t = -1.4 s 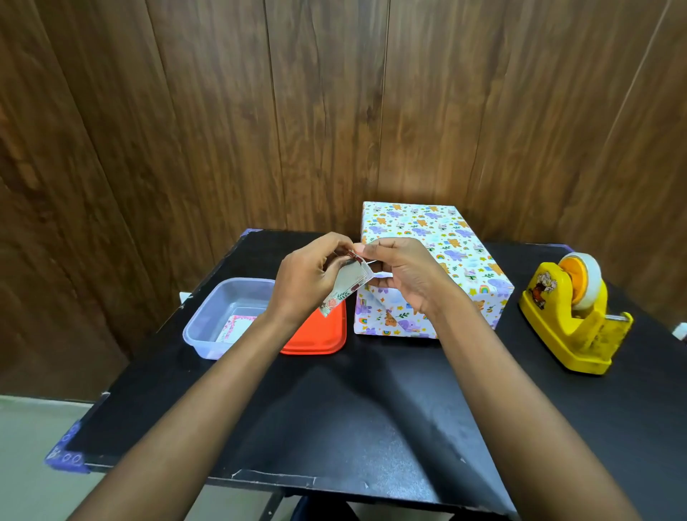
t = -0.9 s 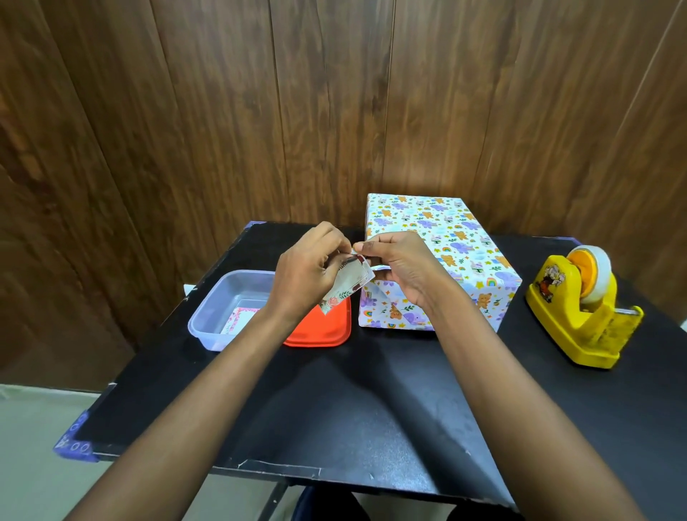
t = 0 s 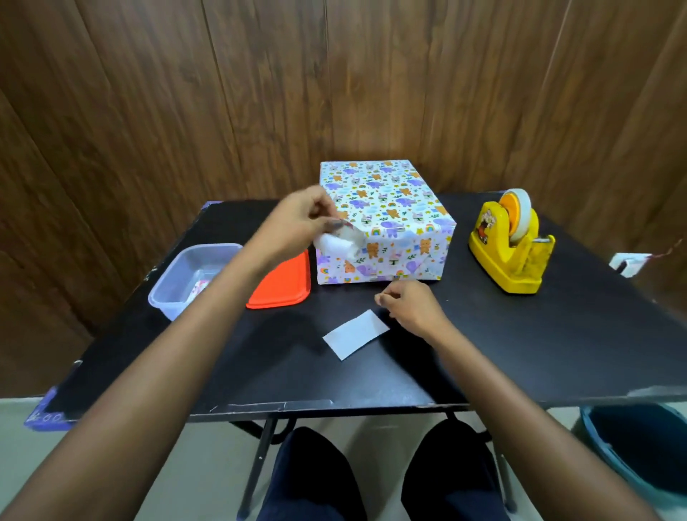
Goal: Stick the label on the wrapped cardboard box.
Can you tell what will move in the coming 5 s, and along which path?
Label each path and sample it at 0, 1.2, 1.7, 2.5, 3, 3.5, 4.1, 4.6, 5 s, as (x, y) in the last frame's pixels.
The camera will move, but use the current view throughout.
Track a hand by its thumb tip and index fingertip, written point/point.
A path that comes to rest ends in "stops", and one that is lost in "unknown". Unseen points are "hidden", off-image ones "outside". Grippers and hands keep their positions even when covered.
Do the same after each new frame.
gift label sticker: (342, 241) (394, 157) (379, 153) (388, 143) (391, 154) (391, 167) stops
left hand: (339, 222)/(335, 221) (374, 170)/(373, 158) (363, 152)/(371, 146) (382, 139)/(386, 131) (376, 143)/(379, 145) (367, 161)/(373, 159) (380, 169)/(384, 170) (374, 171)/(379, 163) (377, 168)/(382, 160)
right hand: (379, 294)/(386, 310) (409, 146)/(413, 150) (406, 128)/(407, 152) (390, 139)/(393, 155) (404, 163)/(405, 162) (406, 163)/(413, 164) (402, 160)/(402, 151) (381, 177)/(399, 168) (384, 179)/(400, 169)

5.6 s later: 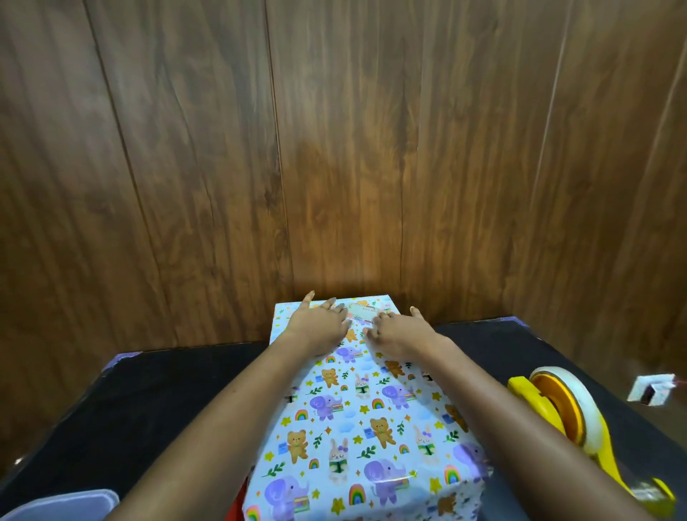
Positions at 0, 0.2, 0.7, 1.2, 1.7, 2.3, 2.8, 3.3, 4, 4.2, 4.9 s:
clear plastic container: (67, 508) (67, 508) (67, 508) (67, 508) (67, 508) (67, 508) (67, 508) (67, 508) outside outside outside
red plastic lid: (237, 505) (237, 505) (237, 505) (237, 505) (208, 497) (217, 483) (171, 438) outside outside outside (92, 514)
left hand: (343, 319)/(346, 303) (339, 323)/(342, 307) (329, 318)/(324, 318) (141, 402)/(157, 420) outside outside outside outside outside outside outside
right hand: (370, 327)/(377, 323) (381, 321)/(393, 340) (395, 317)/(390, 337) (284, 417)/(255, 425) outside outside (125, 469)/(115, 453) (121, 488)/(125, 487) (66, 493)/(66, 520) (62, 496)/(71, 517) (101, 432)/(113, 485)

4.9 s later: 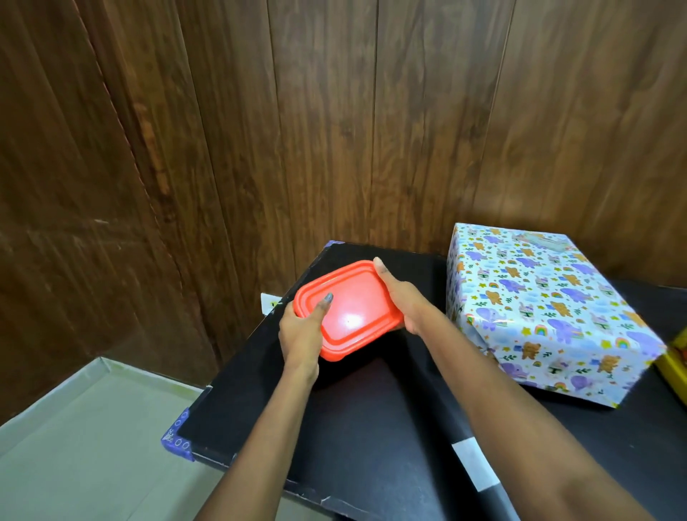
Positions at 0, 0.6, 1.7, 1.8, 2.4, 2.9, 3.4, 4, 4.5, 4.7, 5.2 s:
clear plastic container: (350, 328) (364, 338) (339, 314) (349, 309) (345, 269) (344, 262) stops
red plastic lid: (349, 308) (364, 317) (341, 278) (349, 278) (348, 249) (346, 243) stops
yellow tape dispenser: (676, 365) (676, 365) (676, 365) (676, 365) (676, 365) (676, 365) (676, 365) (676, 365) outside outside outside
left hand: (332, 292)/(317, 295) (357, 295)/(327, 290) (319, 275)/(315, 282) (326, 274)/(326, 285) (334, 263)/(322, 249) (333, 257)/(322, 241) (366, 242)/(375, 238) (673, 315)/(684, 313) outside outside outside
right hand: (376, 258)/(369, 293) (376, 252)/(373, 273) (339, 284)/(362, 267) (351, 284)/(374, 269) (351, 265)/(358, 251) (352, 253)/(354, 242) (417, 236)/(404, 233) outside outside outside outside

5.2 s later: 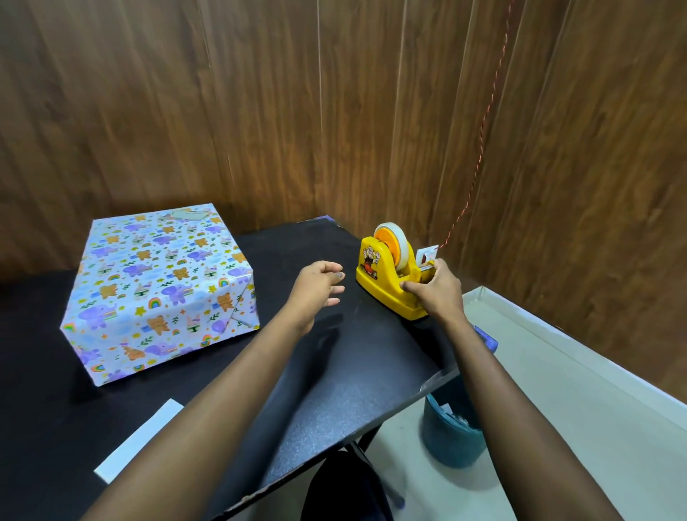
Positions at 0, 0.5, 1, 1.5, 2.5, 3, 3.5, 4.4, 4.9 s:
white label backing paper: (140, 440) (140, 440) (140, 440) (140, 440) (140, 440) (146, 446) (172, 332) (288, 234) (372, 198)
gift-wrapped box: (161, 290) (161, 290) (161, 290) (164, 272) (161, 274) (153, 268) stops
left hand: (338, 273)/(342, 268) (337, 273)/(341, 268) (240, 281)/(248, 272) (137, 305)/(121, 272) (102, 324)/(71, 281) (140, 450)/(125, 421) (162, 341)/(172, 336) (280, 220)/(287, 218) (369, 178)/(372, 172)
right hand: (400, 281)/(422, 267) (397, 282)/(427, 265) (313, 285)/(322, 277) (222, 286)/(216, 269) (204, 312)/(223, 310) (154, 442)/(166, 422) (184, 342)/(187, 340) (298, 214)/(289, 219) (375, 182)/(380, 184)

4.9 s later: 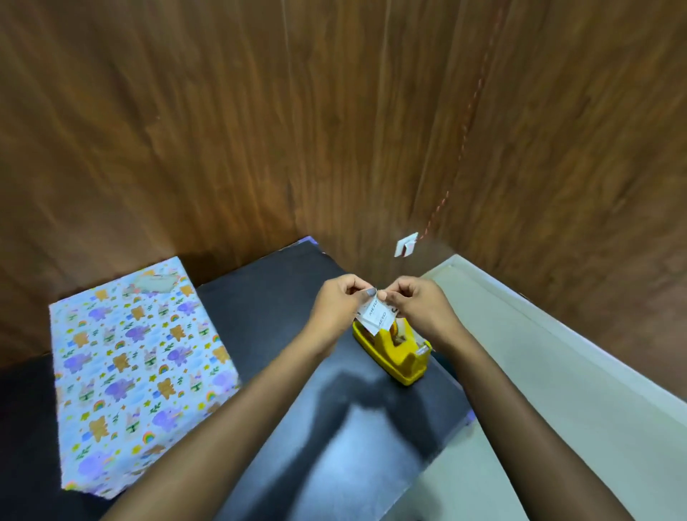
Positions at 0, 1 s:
white label backing paper: (376, 314) (497, 342)
left hand: (372, 293)/(376, 298) (470, 320)/(480, 318)
right hand: (378, 293)/(385, 306) (508, 342)/(508, 337)

